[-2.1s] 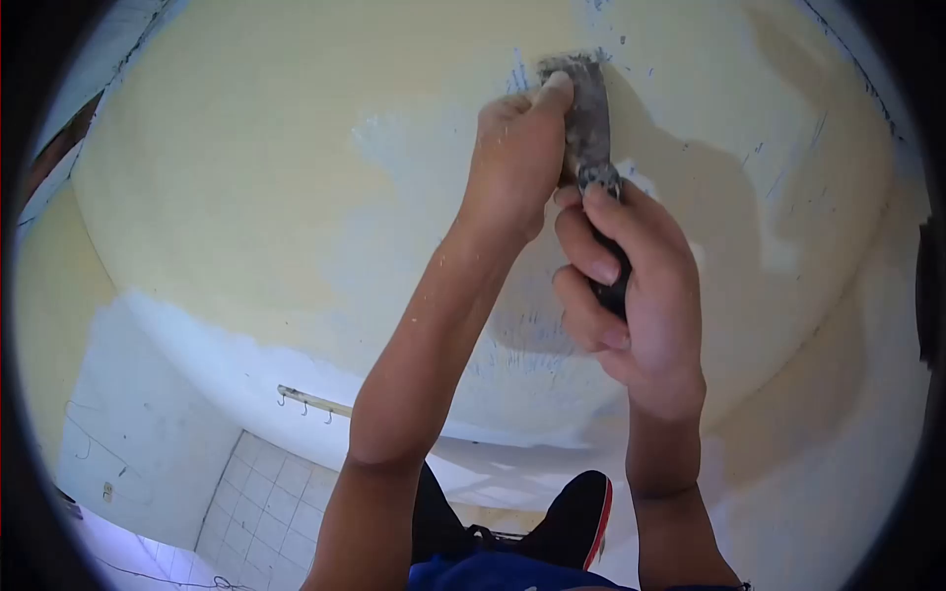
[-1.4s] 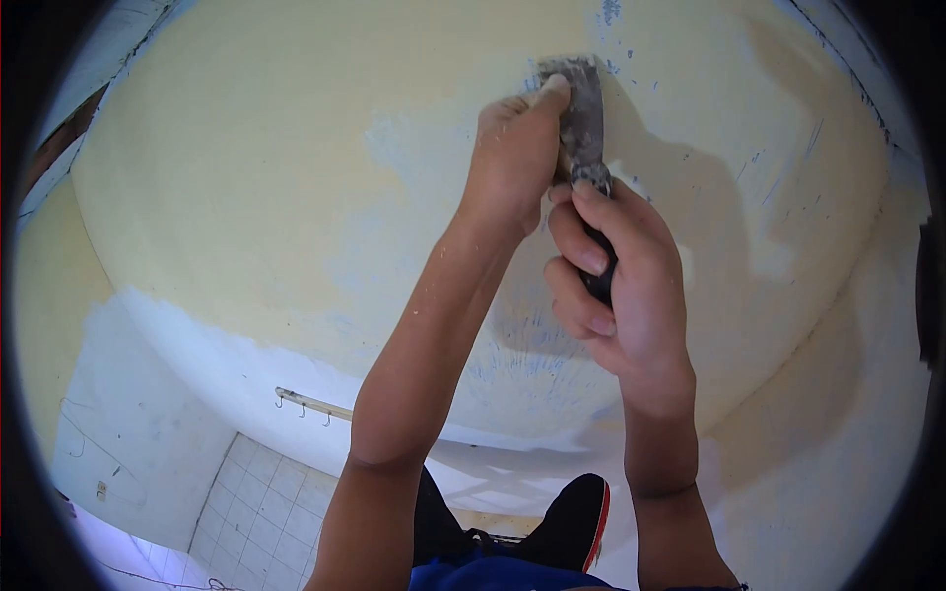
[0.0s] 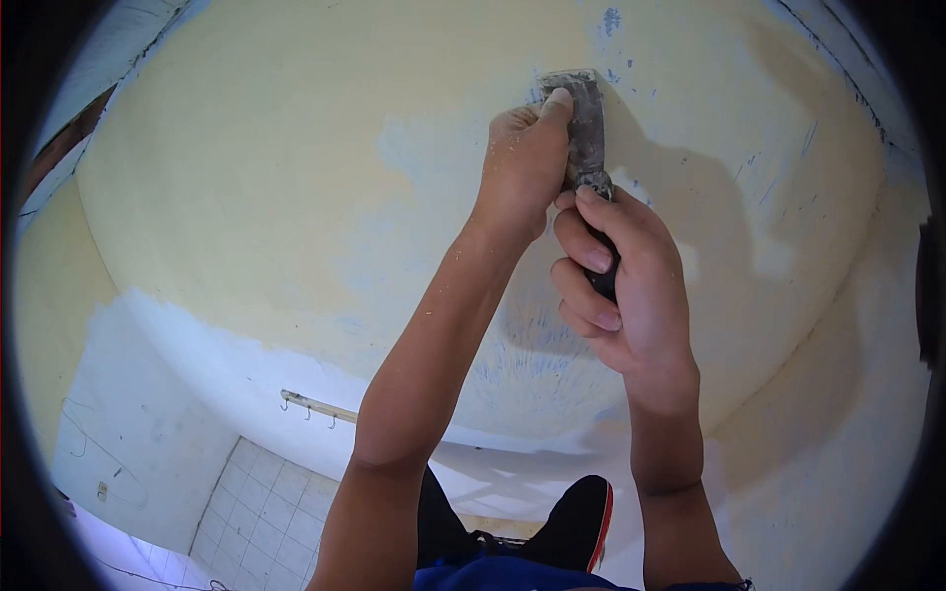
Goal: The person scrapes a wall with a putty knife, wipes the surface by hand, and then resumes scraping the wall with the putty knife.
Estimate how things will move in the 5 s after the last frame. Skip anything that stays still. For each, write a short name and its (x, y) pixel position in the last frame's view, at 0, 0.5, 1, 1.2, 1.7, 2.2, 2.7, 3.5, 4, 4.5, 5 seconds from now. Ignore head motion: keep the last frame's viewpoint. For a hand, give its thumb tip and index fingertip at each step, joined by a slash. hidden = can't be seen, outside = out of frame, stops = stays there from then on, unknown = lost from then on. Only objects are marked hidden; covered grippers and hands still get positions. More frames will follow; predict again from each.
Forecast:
metal putty knife with black handle: (593, 180) (602, 175) (604, 161) (601, 184) (607, 203) (613, 200) (616, 198) (620, 213) (627, 197) (629, 167) (625, 165)
left hand: (558, 92)/(582, 132) (567, 91)/(589, 133) (573, 79)/(590, 113) (568, 92)/(587, 136) (581, 109)/(599, 151) (586, 105)/(605, 147) (584, 99)/(602, 140) (596, 114)/(611, 154) (600, 103)/(616, 148) (591, 81)/(611, 124) (590, 78)/(611, 122)
right hand: (599, 180)/(573, 203) (604, 180)/(604, 213) (606, 164)/(577, 184) (605, 182)/(576, 202) (609, 212)/(599, 234) (617, 211)/(610, 236) (617, 201)/(613, 227) (625, 221)/(612, 244) (634, 203)/(621, 227) (633, 177)/(621, 203) (633, 175)/(621, 204)

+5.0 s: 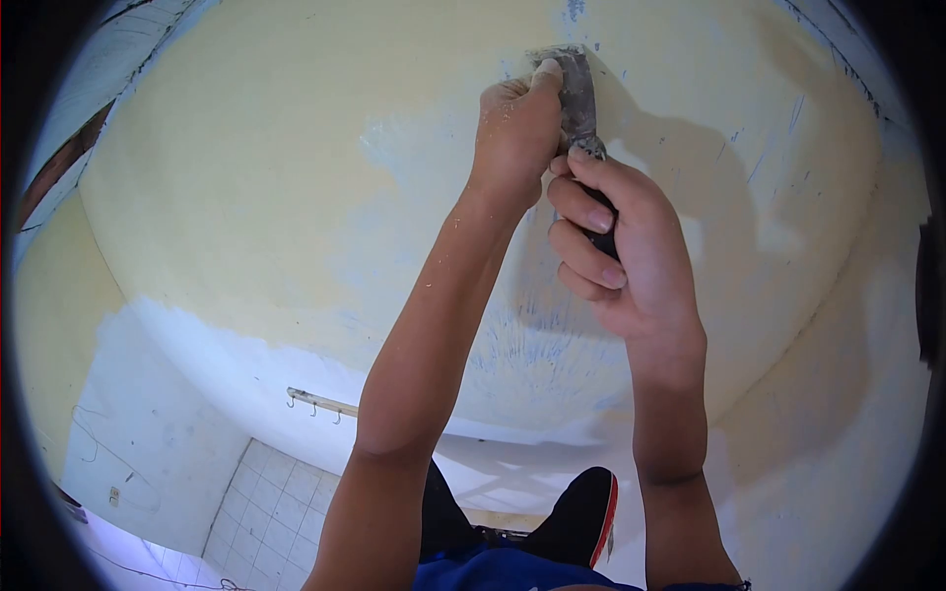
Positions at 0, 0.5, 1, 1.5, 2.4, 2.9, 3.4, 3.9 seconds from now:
metal putty knife with black handle: (587, 145) (589, 164) (586, 158) (592, 134) (596, 114) (600, 131) (597, 112) (589, 79)
left hand: (552, 63)/(576, 105) (555, 78)/(571, 115) (550, 76)/(576, 113) (556, 56)/(579, 97) (558, 40)/(584, 80) (564, 49)/(584, 84) (566, 38)/(585, 70) (550, 17)/(573, 54)
right hand: (587, 152)/(578, 182) (586, 167)/(579, 195) (584, 162)/(581, 193) (594, 140)/(603, 178) (594, 114)/(598, 147) (598, 131)/(593, 160) (592, 116)/(601, 149) (586, 89)/(596, 123)

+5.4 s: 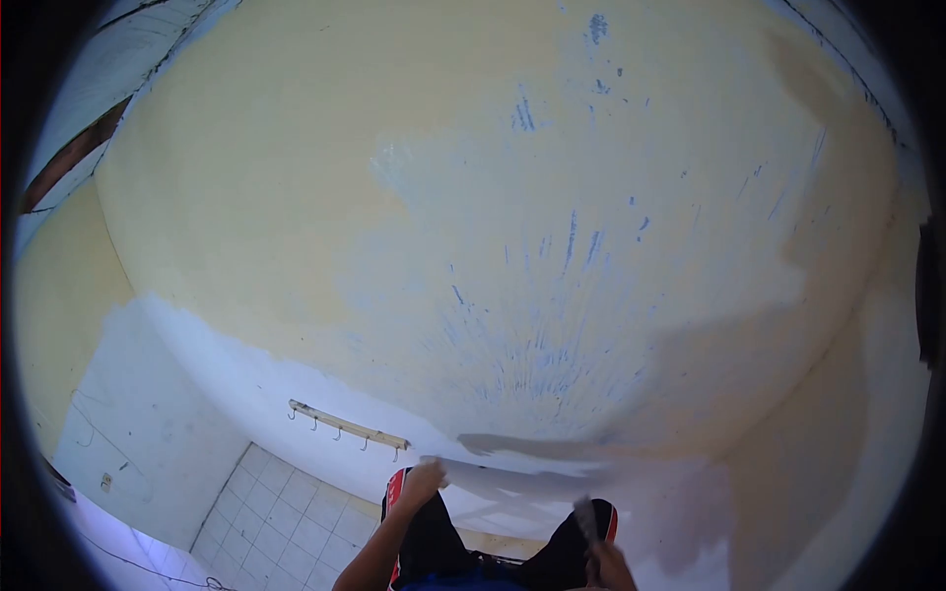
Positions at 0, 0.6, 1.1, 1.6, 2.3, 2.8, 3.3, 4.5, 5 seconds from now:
metal putty knife with black handle: (590, 532) (590, 486) (597, 488) (573, 484) (581, 465) (549, 397) (468, 299) (430, 301) (440, 298)
left hand: (444, 477)/(437, 475) (615, 275)/(646, 203) (502, 354)/(514, 303) (380, 169)/(354, 110) (271, 191)/(239, 182) (468, 382)/(476, 351) (447, 274)/(447, 267) (402, 219)/(425, 255) (408, 223)/(432, 255)
right hand: (595, 545)/(590, 552) (600, 494)/(584, 503) (609, 494)/(592, 506) (583, 490)/(569, 501) (595, 473)/(578, 479) (566, 424)/(564, 393) (488, 346)/(503, 299) (417, 304)/(417, 307) (428, 305)/(429, 308)

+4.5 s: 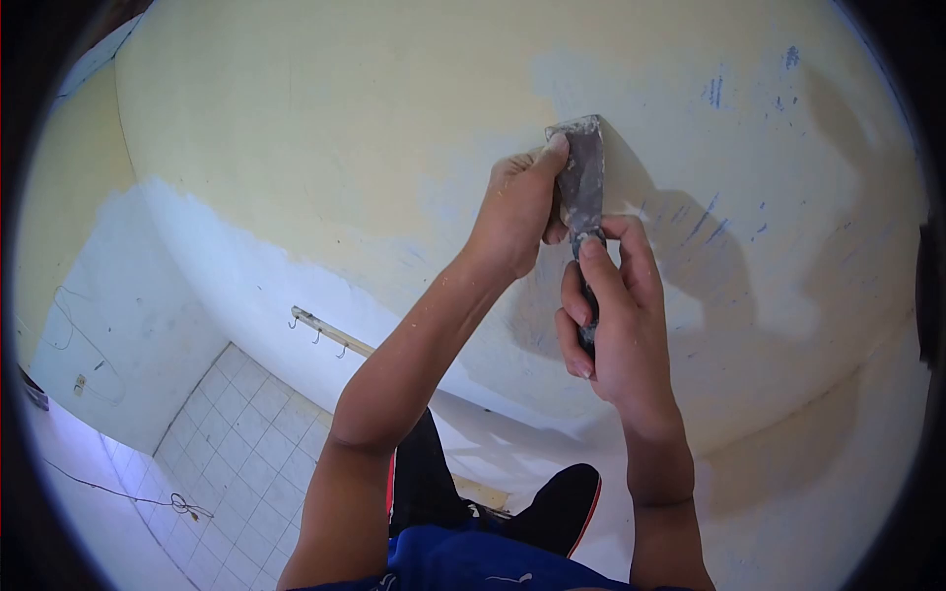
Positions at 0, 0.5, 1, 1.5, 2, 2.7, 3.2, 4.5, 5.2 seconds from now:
metal putty knife with black handle: (585, 236) (590, 236) (586, 233) (589, 241) (584, 212) (589, 239) (579, 239) (570, 200) (564, 196)
left hand: (559, 135)/(580, 183) (562, 142)/(579, 184) (552, 134)/(567, 182) (561, 146)/(577, 187) (551, 122)/(565, 166) (559, 141)/(579, 187) (553, 140)/(570, 181) (537, 95)/(552, 147) (532, 96)/(546, 139)
right hand: (591, 238)/(577, 240) (596, 242)/(585, 244) (588, 241)/(577, 244) (594, 250)/(584, 250) (589, 218)/(575, 220) (590, 251)/(583, 244) (579, 246)/(572, 246) (570, 201)/(562, 203) (565, 199)/(553, 206)

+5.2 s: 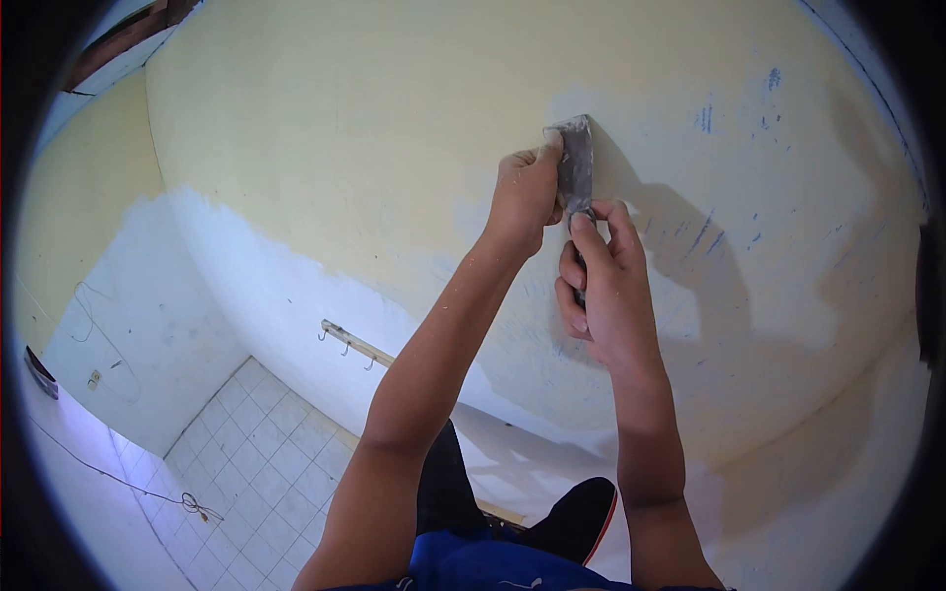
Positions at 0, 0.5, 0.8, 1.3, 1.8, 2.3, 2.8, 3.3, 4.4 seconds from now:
metal putty knife with black handle: (579, 214) (574, 195) (578, 201) (577, 178) (579, 169) (588, 173) (601, 189) (602, 196) (616, 164)
left hand: (552, 131)/(564, 167) (554, 120)/(569, 151) (554, 126)/(569, 157) (551, 106)/(567, 139) (553, 95)/(569, 127) (561, 97)/(575, 130) (573, 109)/(581, 148) (580, 114)/(590, 150) (590, 83)/(602, 127)
right hand: (579, 215)/(570, 221) (572, 193)/(565, 203) (579, 202)/(572, 209) (578, 179)/(572, 189) (582, 170)/(576, 181) (591, 180)/(583, 189) (605, 189)/(596, 202) (606, 196)/(597, 201) (626, 164)/(614, 173)

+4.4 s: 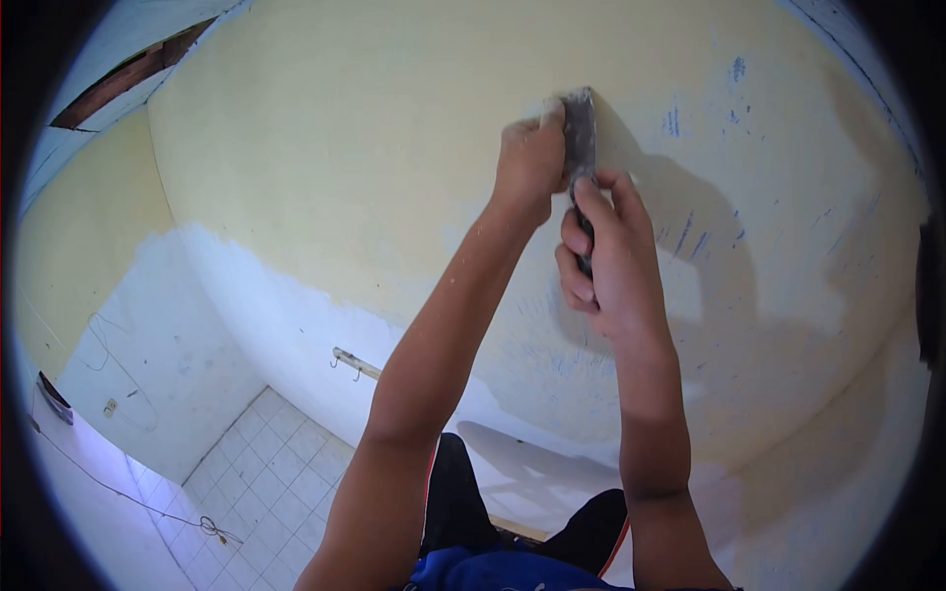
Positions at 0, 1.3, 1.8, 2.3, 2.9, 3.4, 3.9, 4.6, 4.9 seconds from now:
metal putty knife with black handle: (581, 180) (612, 206) (613, 202) (609, 184) (619, 172) (624, 191) (652, 249) (636, 476) (624, 475)
left hand: (553, 104)/(567, 145) (585, 126)/(596, 159) (586, 120)/(597, 151) (582, 106)/(597, 140) (588, 105)/(604, 138) (592, 115)/(605, 147) (605, 171)/(609, 206) (521, 171)/(502, 121) (390, 342)/(371, 337)
right hand: (584, 181)/(577, 190) (620, 208)/(610, 220) (621, 203)/(612, 210) (616, 186)/(608, 198) (628, 181)/(621, 194) (637, 200)/(624, 209) (657, 254)/(647, 263) (637, 482)/(633, 483) (627, 477)/(622, 480)

